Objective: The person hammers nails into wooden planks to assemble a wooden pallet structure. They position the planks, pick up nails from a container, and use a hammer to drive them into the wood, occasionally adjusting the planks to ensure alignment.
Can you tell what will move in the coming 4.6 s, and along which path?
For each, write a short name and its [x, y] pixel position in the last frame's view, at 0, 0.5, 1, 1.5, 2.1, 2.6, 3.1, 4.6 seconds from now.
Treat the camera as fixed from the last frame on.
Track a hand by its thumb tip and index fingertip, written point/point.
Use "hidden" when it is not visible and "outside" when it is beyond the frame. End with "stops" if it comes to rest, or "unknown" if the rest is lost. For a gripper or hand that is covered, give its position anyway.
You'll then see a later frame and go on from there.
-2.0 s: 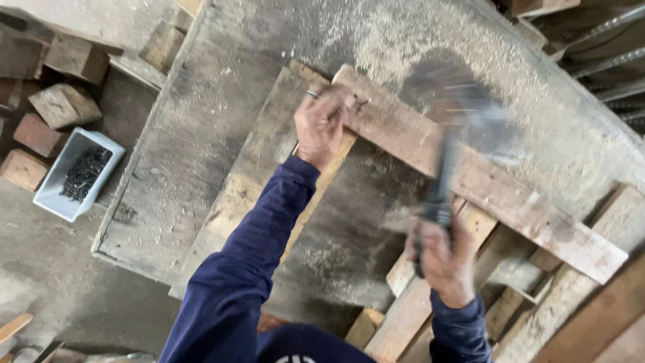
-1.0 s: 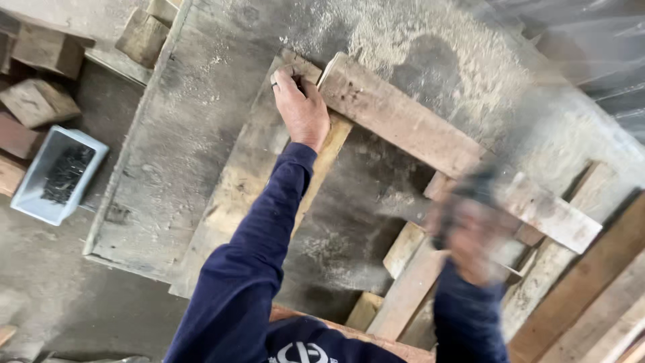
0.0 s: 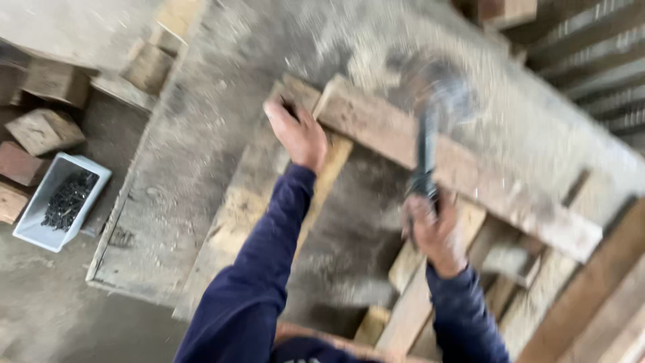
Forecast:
claw hammer with dark handle: [427, 146] [398, 160] [470, 328] outside outside outside outside [401, 347]
reddish-brown wooden plank: [368, 352] [368, 352] [368, 352] [369, 346] [371, 333] [363, 317] [353, 305] [353, 305]
left hand: [299, 119]/[291, 110] [298, 94]/[278, 80] [361, 340]/[352, 330] [353, 355]/[332, 341] [345, 355]/[329, 345] outside/[368, 354] outside outside
right hand: [417, 201]/[416, 195] [393, 218]/[392, 219] outside outside outside outside outside outside

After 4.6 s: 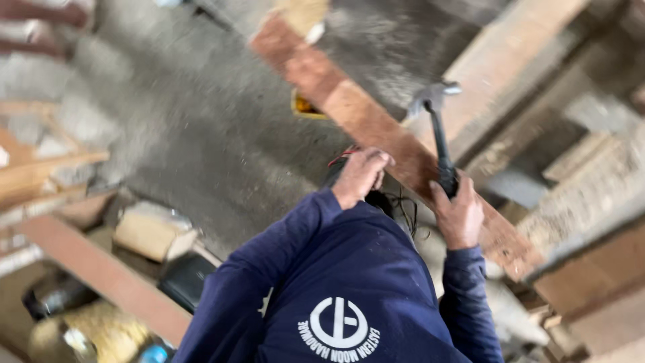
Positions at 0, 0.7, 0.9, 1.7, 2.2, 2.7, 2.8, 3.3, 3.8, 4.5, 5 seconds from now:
claw hammer with dark handle: [440, 139] [427, 152] stops
left hand: [384, 156]/[391, 163] [318, 163]/[328, 163] [264, 141]/[274, 143] outside outside outside outside outside outside outside outside
right hand: [433, 185]/[453, 172] [348, 188]/[351, 178] [260, 149]/[261, 142] outside outside outside outside outside outside outside outside

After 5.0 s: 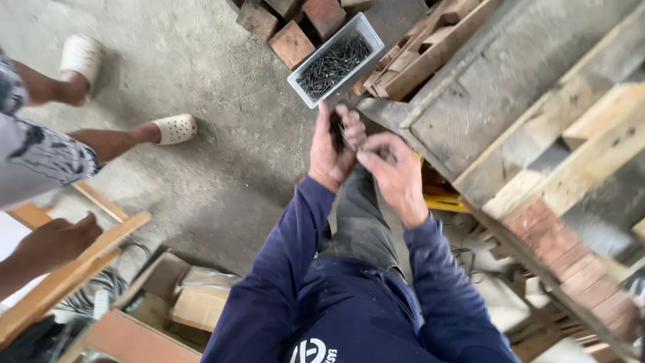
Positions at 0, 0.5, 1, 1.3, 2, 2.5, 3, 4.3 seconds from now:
handful of dark nails: [338, 131] [453, 312] outside outside outside outside outside outside
left hand: [326, 108]/[341, 117] [464, 290]/[465, 302] outside outside outside outside outside outside
right hand: [363, 158]/[366, 151] [514, 347]/[510, 344] outside outside outside outside outside outside

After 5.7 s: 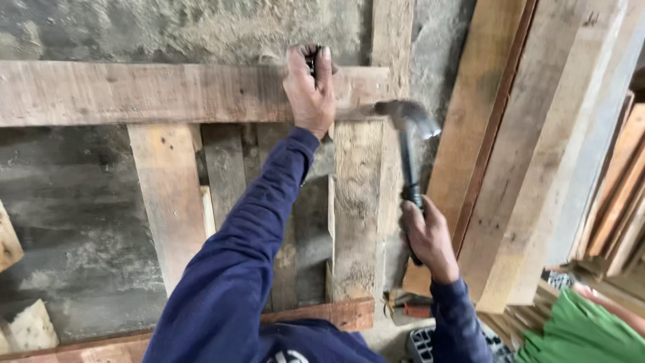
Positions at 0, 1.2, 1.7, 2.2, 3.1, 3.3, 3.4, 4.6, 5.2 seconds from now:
claw hammer with dark handle: [408, 166] [408, 167] [400, 159] [531, 167] [413, 145] [642, 271] [590, 270] [387, 300] outside
handful of dark nails: [311, 61] [322, 80] [337, 89] [331, 81] [287, 55] [289, 60] [284, 55] [235, 194] [293, 331]
left hand: [325, 53]/[320, 55] [349, 77]/[343, 78] [357, 94]/[353, 91] [345, 80]/[344, 69] [292, 51]/[292, 45] [293, 47]/[287, 36] [292, 50]/[291, 50] [231, 181]/[233, 177] [307, 335]/[307, 330]
right hand: [408, 202]/[409, 206] [390, 199]/[388, 196] [393, 201]/[392, 205] [472, 257]/[462, 218] [416, 190]/[413, 193] outside/[637, 251] [516, 244]/[489, 210] [368, 337]/[369, 330] outside

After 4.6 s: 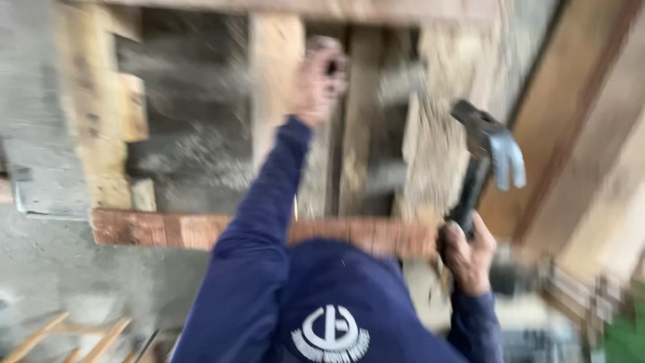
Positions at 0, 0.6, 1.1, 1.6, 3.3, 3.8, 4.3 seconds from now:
claw hammer with dark handle: [475, 182] [429, 304] [444, 290] [467, 300] [493, 302] [488, 299] [443, 273]
handful of dark nails: [331, 68] [366, 216] [427, 234] [427, 226] [397, 194] [396, 203] [396, 252]
left hand: [329, 51]/[331, 49] [380, 221]/[379, 219] [440, 239]/[439, 234] [440, 229]/[440, 224] [405, 194]/[400, 194] [408, 201]/[400, 202] [401, 237]/[400, 236]
right hand: [449, 216]/[448, 216] [395, 328]/[397, 321] [413, 316]/[412, 317] [440, 327]/[438, 325] [478, 346]/[474, 336] [474, 336]/[469, 333] [429, 305]/[426, 304]

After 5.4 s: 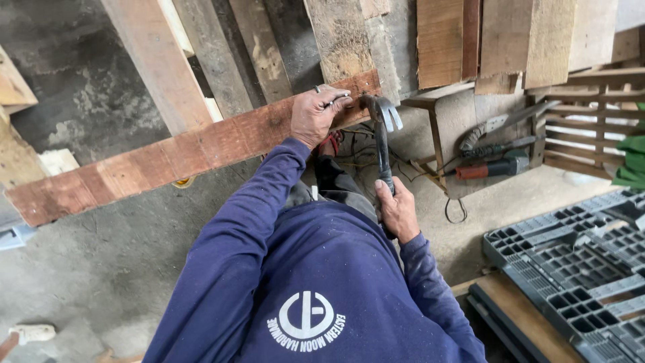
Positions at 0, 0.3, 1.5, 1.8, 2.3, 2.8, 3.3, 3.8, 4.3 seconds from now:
claw hammer with dark handle: [382, 151] [367, 158] [434, 137] [362, 154] [257, 145] [236, 172] [229, 183] [195, 279] [268, 247]
handful of dark nails: [332, 103] [330, 106] [294, 60] [290, 52] [169, 158] [147, 158] [164, 156] [118, 136] [99, 118]
left hand: [349, 101]/[347, 93] [348, 107]/[348, 99] [299, 59]/[292, 42] [292, 58]/[286, 47] [161, 139]/[160, 140] [157, 152]/[156, 146] [170, 148]/[167, 143] [117, 127]/[130, 125] [98, 115]/[102, 112]
right hand: [378, 182]/[379, 192] [363, 189]/[365, 197] [393, 200]/[390, 193] [357, 187]/[359, 199] [257, 188]/[264, 192] [246, 213]/[258, 217] [228, 221]/[239, 220] [179, 284]/[175, 254] [255, 241]/[237, 217]

